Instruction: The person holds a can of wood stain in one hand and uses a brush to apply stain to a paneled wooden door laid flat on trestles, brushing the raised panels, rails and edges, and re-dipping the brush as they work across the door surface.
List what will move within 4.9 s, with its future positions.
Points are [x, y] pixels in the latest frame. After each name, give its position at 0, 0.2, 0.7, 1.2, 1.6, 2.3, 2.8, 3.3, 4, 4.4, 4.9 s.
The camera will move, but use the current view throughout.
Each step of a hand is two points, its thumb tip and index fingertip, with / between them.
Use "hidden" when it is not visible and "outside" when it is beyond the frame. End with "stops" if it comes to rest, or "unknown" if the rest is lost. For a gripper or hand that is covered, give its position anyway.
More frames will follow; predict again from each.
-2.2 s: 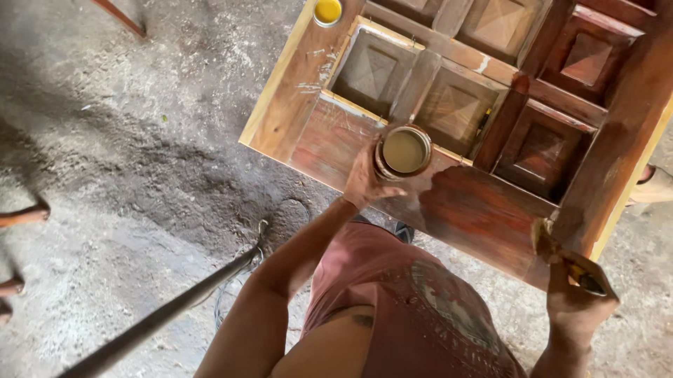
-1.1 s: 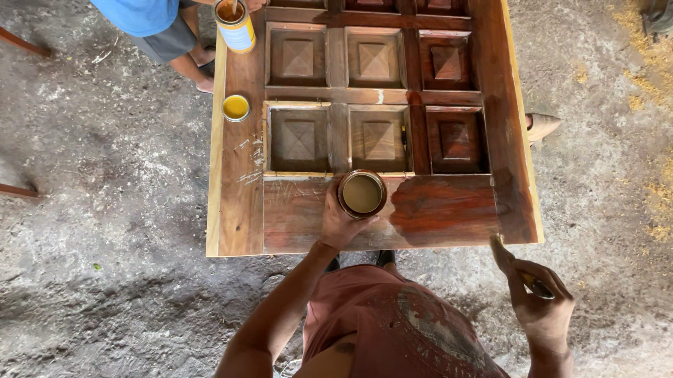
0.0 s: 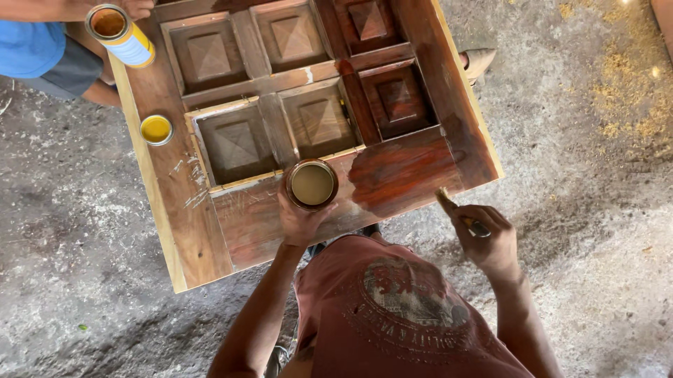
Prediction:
yellow-handled paintbrush: [463, 215] [455, 217] [477, 144] [441, 45] [434, 25] [412, 69] [472, 86] [431, 100] [430, 70] [429, 81] [445, 124]
left hand: [336, 204]/[286, 172] [335, 204]/[285, 173] [326, 209]/[283, 187] [355, 252]/[336, 248] [383, 244]/[366, 241] [383, 250]/[367, 247] [382, 250]/[366, 247] [389, 238]/[374, 235] [381, 261]/[366, 260] [378, 246]/[364, 242] [380, 240]/[364, 236]
right hand: [458, 212]/[452, 213] [454, 215]/[454, 214] [474, 142]/[475, 140] [438, 43]/[443, 44] [420, 23]/[425, 26] [423, 71]/[416, 70] [468, 84]/[465, 85] [436, 113]/[435, 113] [422, 76]/[425, 80] [419, 87]/[421, 92] [439, 123]/[442, 124]

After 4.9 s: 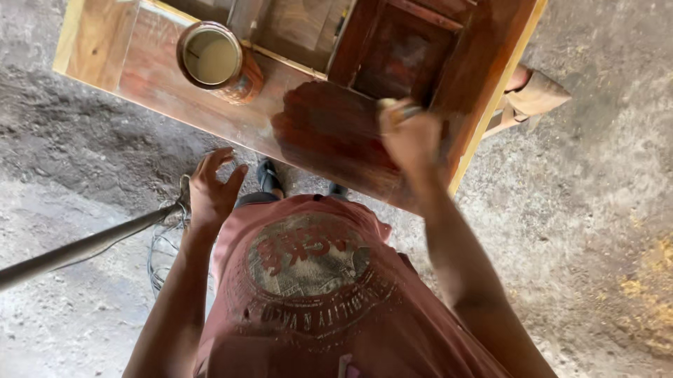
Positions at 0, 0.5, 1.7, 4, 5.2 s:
open can of wood stain: [217, 60] [217, 60] [217, 60] [217, 60] [227, 74]
yellow-handled paintbrush: [400, 111] [491, 165] [348, 4] hidden [369, 159]
left hand: [245, 168]/[230, 151] [247, 124]/[185, 78] [118, 139]/[90, 124] outside [245, 108]/[189, 47]
right hand: [392, 103]/[398, 109] [487, 160]/[487, 160] [326, 15]/[348, 7] unknown

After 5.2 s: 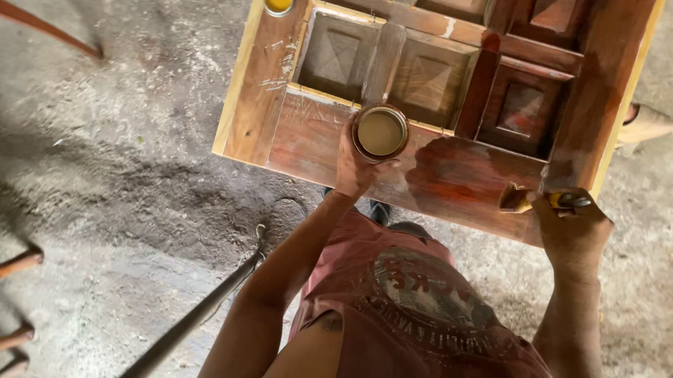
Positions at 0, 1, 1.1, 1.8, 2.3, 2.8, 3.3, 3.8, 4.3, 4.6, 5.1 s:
open can of wood stain: [380, 133] [352, 135] [353, 136] [327, 134] [187, 93] [176, 97] [152, 81] [167, 82] [178, 80] [183, 83] [196, 86]
yellow-handled paintbrush: [544, 201] [392, 150] [400, 158] [480, 215] [372, 152] [361, 137] [301, 120] [274, 138] [278, 164] [364, 188] [307, 198]
left hand: [399, 163]/[350, 114] [370, 165]/[335, 110] [368, 166]/[333, 112] [333, 166]/[306, 106] [209, 128]/[170, 66] [198, 132]/[161, 69] [176, 116]/[134, 55] [192, 117]/[151, 56] [199, 119]/[162, 55] [204, 120]/[167, 55] [213, 123]/[182, 59]
right hand: [534, 198]/[550, 198] [387, 147]/[397, 143] [397, 155]/[408, 149] [488, 211]/[493, 216] [382, 145]/[382, 148] [357, 123]/[361, 124] [304, 116]/[308, 114] [287, 145]/[291, 129] [309, 167]/[307, 170] [352, 180]/[348, 178] [318, 200]/[314, 196]

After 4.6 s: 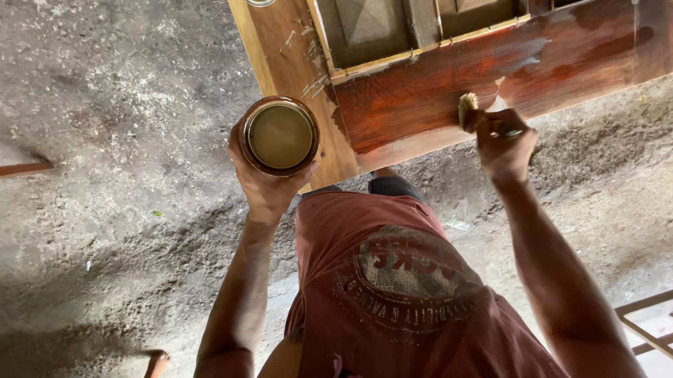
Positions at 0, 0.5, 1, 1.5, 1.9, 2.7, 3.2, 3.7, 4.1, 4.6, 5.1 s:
open can of wood stain: [280, 136] [290, 131] [304, 129] [316, 123] [317, 121] [300, 127] [279, 139] [286, 144] [346, 146] [407, 145] [404, 141]
yellow-handled paintbrush: [487, 121] [418, 164] [458, 140] [446, 118] [582, 47] [425, 109] [462, 87] [542, 24] outside outside outside
left hand: [316, 160]/[245, 118] [323, 156]/[258, 111] [337, 158]/[273, 106] [350, 154]/[287, 102] [349, 147]/[284, 101] [335, 152]/[265, 112] [318, 161]/[250, 126] [323, 162]/[252, 132] [386, 154]/[313, 147] [442, 147]/[378, 149] [437, 142]/[373, 145]
right hand: [466, 120]/[459, 121] [433, 160]/[422, 158] [462, 140]/[457, 133] [451, 124]/[453, 109] [576, 45]/[583, 32] [420, 114]/[420, 103] [456, 89]/[459, 79] [539, 16]/[541, 14] outside outside outside

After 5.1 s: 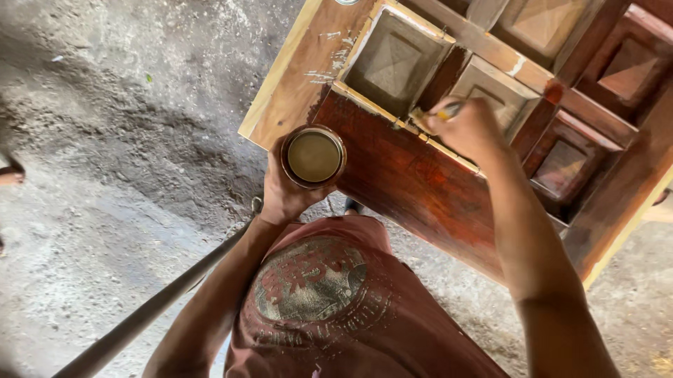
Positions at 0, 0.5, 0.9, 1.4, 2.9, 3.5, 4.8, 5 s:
open can of wood stain: [313, 156] [344, 151] [347, 153] [342, 153] [325, 154] stops
yellow-handled paintbrush: [435, 116] [446, 131] [362, 152] [428, 163] [466, 109] [498, 60] [463, 109] [436, 121]
left hand: [336, 183]/[289, 134] [354, 184]/[321, 124] [358, 183]/[326, 125] [353, 188]/[320, 123] [342, 179]/[309, 129] stops
right hand: [436, 115]/[439, 112] [431, 132]/[436, 123] [347, 151]/[355, 146] [427, 158]/[427, 154] [462, 107]/[467, 105] [508, 71]/[507, 68] [453, 113]/[451, 112] [436, 128]/[429, 128]

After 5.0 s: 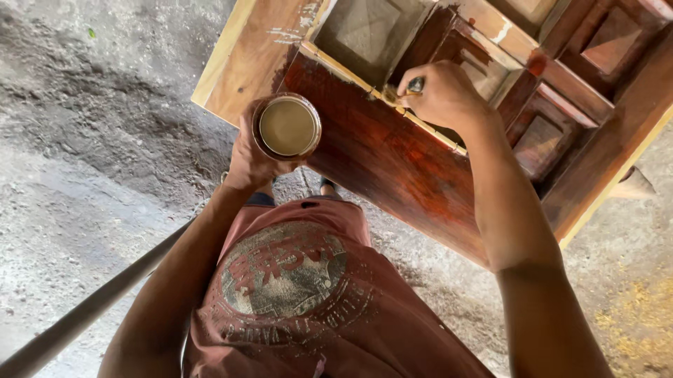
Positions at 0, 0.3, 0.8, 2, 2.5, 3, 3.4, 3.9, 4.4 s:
open can of wood stain: [287, 127] [287, 126] [287, 128] [315, 140] [317, 140] [323, 140] [324, 140] [321, 138] [320, 146]
yellow-handled paintbrush: [407, 92] [416, 86] [456, 85] [428, 95] [431, 101] [463, 104] [475, 101] [474, 112] [475, 136]
left hand: [308, 156]/[266, 98] [309, 157]/[266, 99] [307, 171]/[260, 100] [326, 176]/[294, 110] [329, 177]/[298, 109] [330, 178]/[305, 107] [332, 178]/[305, 106] [327, 178]/[304, 106] [357, 69]/[358, 28]
right hand: [407, 100]/[400, 100] [401, 90]/[399, 91] [454, 97]/[457, 91] [418, 103]/[421, 100] [431, 103]/[432, 103] [451, 103]/[451, 98] [458, 101]/[456, 109] [472, 110]/[470, 111] [473, 138]/[475, 134]

